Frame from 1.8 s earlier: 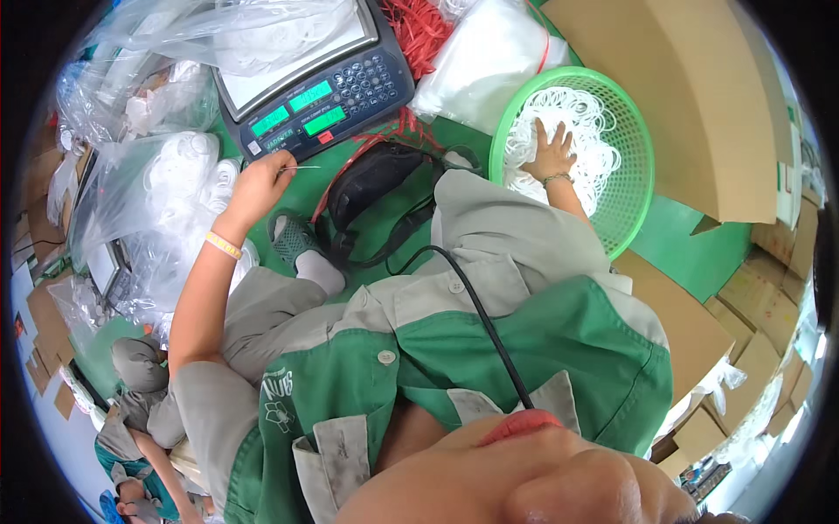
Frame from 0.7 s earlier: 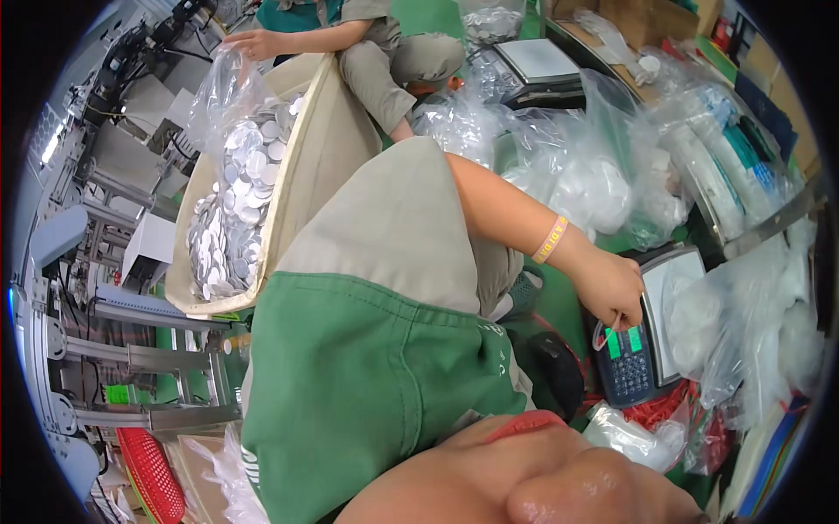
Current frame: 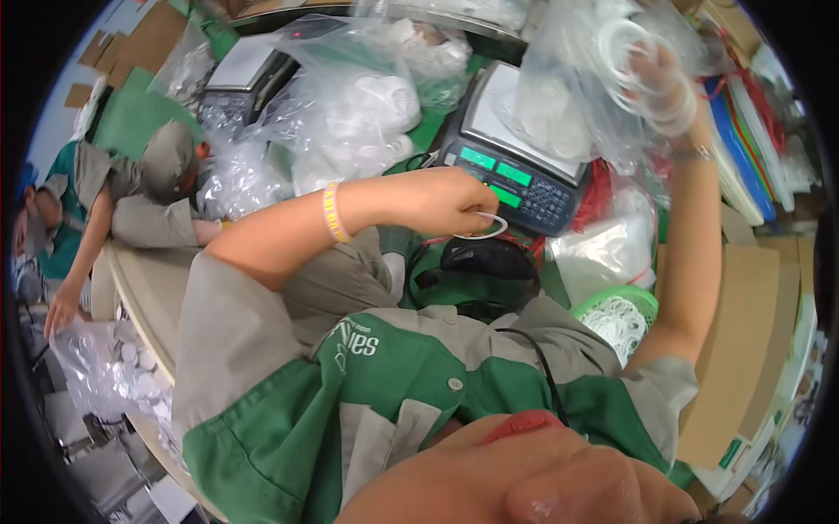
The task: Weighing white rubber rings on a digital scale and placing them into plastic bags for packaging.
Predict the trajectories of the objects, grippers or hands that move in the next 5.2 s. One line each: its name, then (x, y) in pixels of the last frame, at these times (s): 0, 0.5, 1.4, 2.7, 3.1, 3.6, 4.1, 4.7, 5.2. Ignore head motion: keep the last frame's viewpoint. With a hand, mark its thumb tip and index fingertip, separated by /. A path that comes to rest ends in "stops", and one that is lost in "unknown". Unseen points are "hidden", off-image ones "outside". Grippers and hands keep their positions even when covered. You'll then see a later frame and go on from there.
clear plastic bag of white rings: (564, 92) (564, 92) (564, 92) (564, 92) (550, 100) (552, 108) (567, 128) stops
single white rubber ring: (481, 225) (461, 217) (444, 187) (455, 176) (458, 184) (464, 181) (484, 156) (545, 150) (555, 128)
small bunch of white rubber rings: hidden hidden hidden (667, 154) (575, 82) (610, 91) (630, 143) (577, 170) (586, 159)
left hand: (486, 225)/(476, 223) (452, 216)/(451, 211) (446, 181)/(432, 182) (456, 175)/(443, 180) (457, 184)/(450, 185) (466, 180)/(455, 182) (487, 146)/(480, 153) (549, 124)/(553, 139) (561, 138)/(564, 139)
right hand: (640, 58)/(629, 47) (595, 63)/(589, 52) (579, 348)/(602, 337) (672, 150)/(675, 144) (577, 83)/(581, 79) (611, 73)/(605, 82) (670, 118)/(642, 119) (586, 145)/(577, 156) (598, 137)/(583, 141)

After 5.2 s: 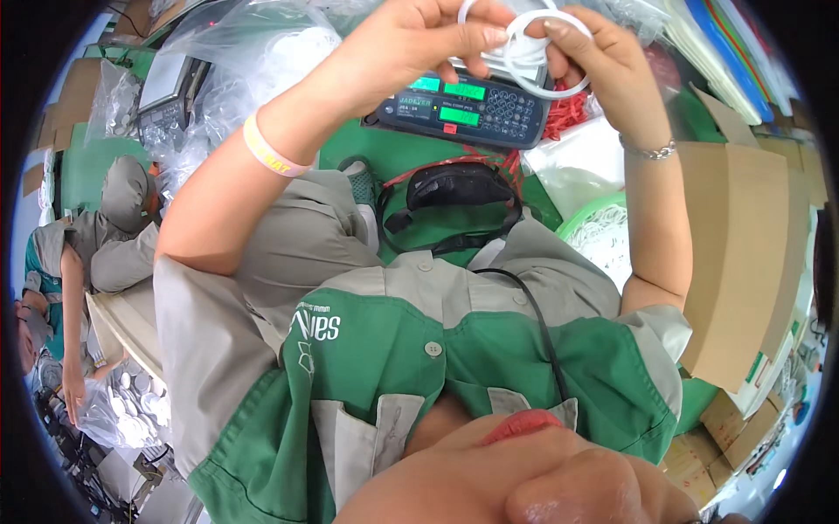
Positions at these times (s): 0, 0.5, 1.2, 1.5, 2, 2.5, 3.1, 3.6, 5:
clear plastic bag of white rings: (518, 20) (518, 20) (518, 20) (518, 20) (536, 47) (340, 49) (264, 71) (335, 50) (335, 50)
clear plastic bag: hidden hidden hidden hidden hidden hidden (630, 164) (643, 176) (581, 171)
small bunch of white rubber rings: (544, 52) (522, 54) hidden hidden hidden hidden hidden hidden hidden
single white rubber ring: hidden hidden (717, 149) (751, 230) hidden hidden hidden hidden hidden
left hand: (499, 30)/(508, 32) (504, 51)/(514, 60) unknown
right hand: (555, 24)/(537, 32) outside (728, 155)/(717, 127) (775, 197)/(770, 169) (642, 250)/(647, 235) (543, 168)/(546, 152) (698, 156)/(698, 155) (691, 164)/(690, 163) (633, 256)/(638, 252)

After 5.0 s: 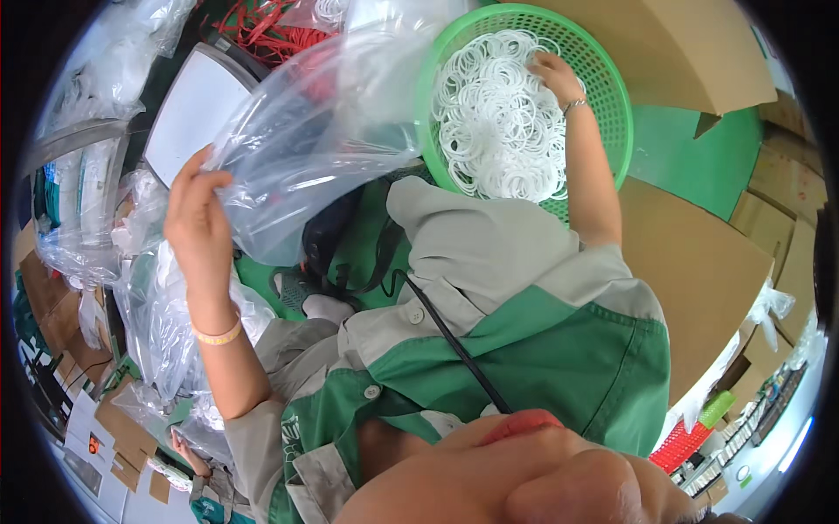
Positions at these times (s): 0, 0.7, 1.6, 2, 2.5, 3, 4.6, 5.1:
clear plastic bag: (315, 144) (283, 148) (265, 143) (298, 124) (358, 91) (382, 53) (332, 107) (339, 102)
handful of white rubber rings: hidden hidden hidden (457, 110) (519, 78) (608, 3) hidden hidden
handful of white rubber rings: hidden hidden hidden hidden hidden hidden (468, 136) (473, 158)
left hand: (205, 190)/(219, 174) (184, 206)/(194, 180) (180, 208)/(180, 179) (216, 211)/(232, 153) (244, 112)/(230, 78) (316, 95)/(318, 15) (254, 125)/(258, 91) (286, 106)/(284, 106)
right hand: (525, 66)/(530, 54) (514, 89)/(538, 77) (467, 94)/(475, 70) (455, 111)/(468, 82) (524, 85)/(522, 67) (624, 26)/(621, 6) (482, 154)/(475, 112) (481, 174)/(470, 142)

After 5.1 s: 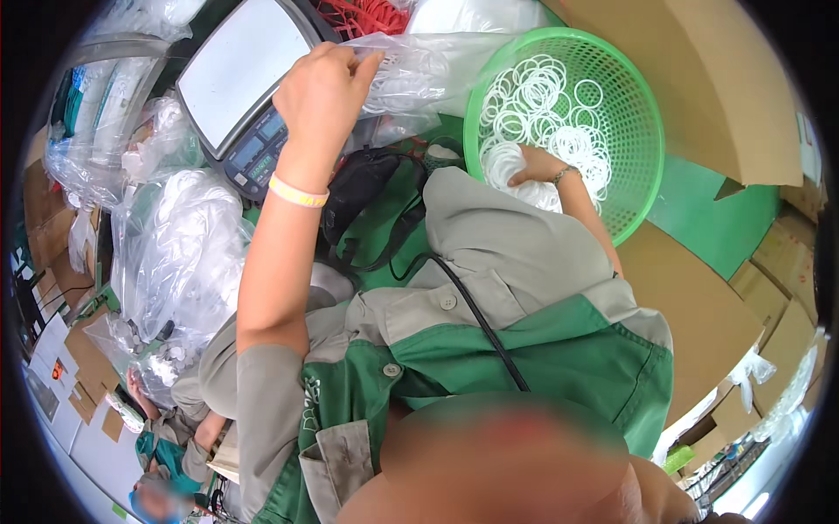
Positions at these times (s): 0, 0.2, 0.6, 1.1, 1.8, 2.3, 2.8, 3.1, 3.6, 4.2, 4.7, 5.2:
clear plastic bag: (413, 76) (419, 66) (438, 59) (465, 63) (435, 92) (428, 90) (428, 93) (423, 93) (415, 98) stops
handful of white rubber rings: (509, 166) (508, 170) (596, 112) (480, 49) hidden hidden hidden hidden hidden hidden hidden hidden
bunch of thick and thin white rings: hidden hidden hidden hidden hidden hidden (534, 98) (565, 100) (562, 117) (571, 129) (558, 117) (577, 100)
left hand: (357, 64)/(354, 63) (362, 60)/(359, 39) (418, 81)/(420, 0) (439, 102)/(439, 18) (384, 121)/(384, 39) (381, 119)/(381, 39) (381, 124)/(385, 48) (385, 118)/(390, 40) (523, 129)/(540, 115) (553, 149)/(546, 129) (557, 110)/(552, 115) (526, 106)/(520, 96)
right hand: (513, 184)/(509, 150) (515, 186)/(508, 155) (588, 112)/(593, 98) (460, 88)/(462, 51) (575, 185)/(601, 155) (545, 200)/(568, 171) (540, 98)/(546, 86) (570, 105)/(567, 104) (580, 111)/(565, 112) (579, 114)/(566, 121) (577, 110)/(567, 114) (598, 106)/(585, 102)

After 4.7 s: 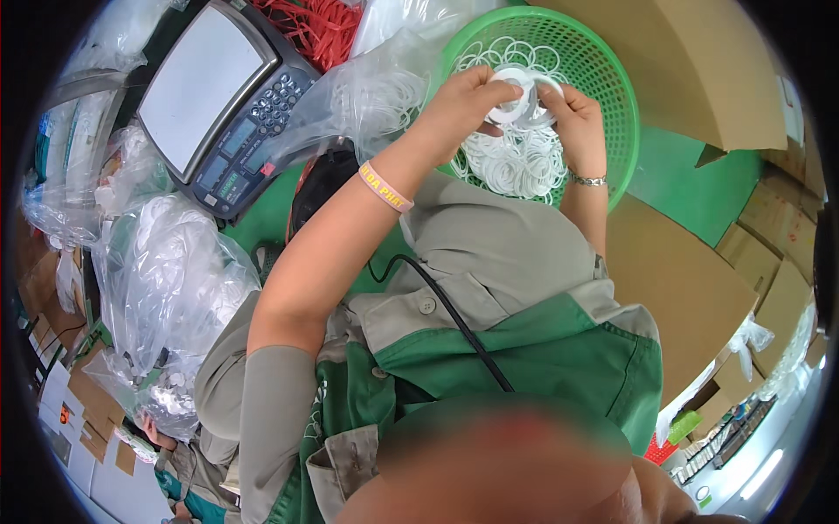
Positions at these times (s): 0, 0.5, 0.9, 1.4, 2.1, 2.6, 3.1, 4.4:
bunch of thick and thin white rings: (522, 98) (541, 78) (546, 74) (514, 78) (500, 72) (506, 79) (498, 74) (509, 101)
left hand: (519, 92)/(514, 97) (486, 91)/(480, 81) (497, 93)/(498, 99) (501, 82)/(507, 89) (490, 79)/(497, 89) (496, 86)/(503, 93) (483, 86)/(490, 95) (497, 105)/(505, 115)
right hand: (542, 88)/(532, 93) (564, 82)/(551, 80) (567, 82)/(554, 84) (514, 95)/(515, 95) (515, 100)/(514, 87) (535, 86)/(535, 78) (537, 89)/(537, 82) (585, 77)/(580, 78)

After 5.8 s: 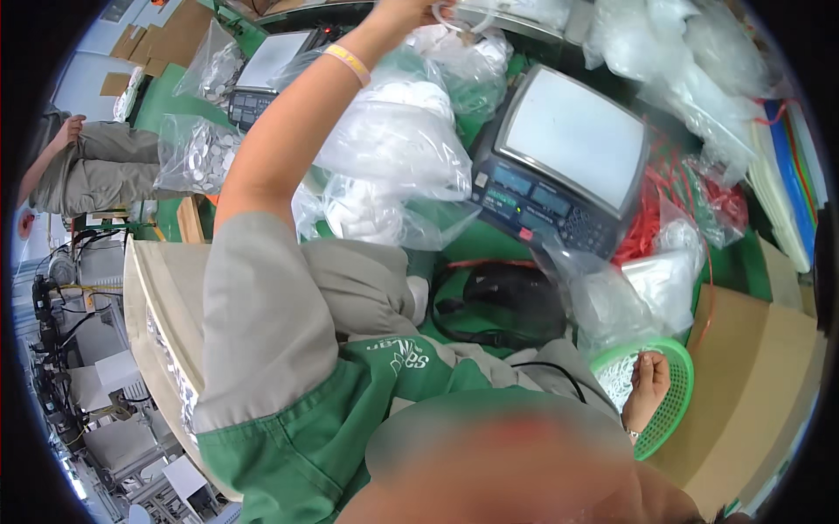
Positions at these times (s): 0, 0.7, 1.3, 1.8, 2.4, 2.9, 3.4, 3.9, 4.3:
thin white rubber ring: hidden hidden hidden hidden hidden (649, 393) (617, 400) hidden hidden
left hand: outside outside (469, 85)/(452, 88) (461, 71)/(460, 66) (452, 77)/(452, 70) (548, 85)/(547, 87) (621, 349)/(631, 339) (600, 289)/(621, 279) (591, 286)/(611, 274)
right hand: (647, 357)/(642, 359) (666, 318)/(661, 320) (667, 333)/(663, 335) (669, 375)/(665, 374) (660, 381)/(654, 382) (661, 388)/(658, 386) (621, 398)/(622, 399) (578, 393)/(599, 411) (578, 390)/(598, 399)

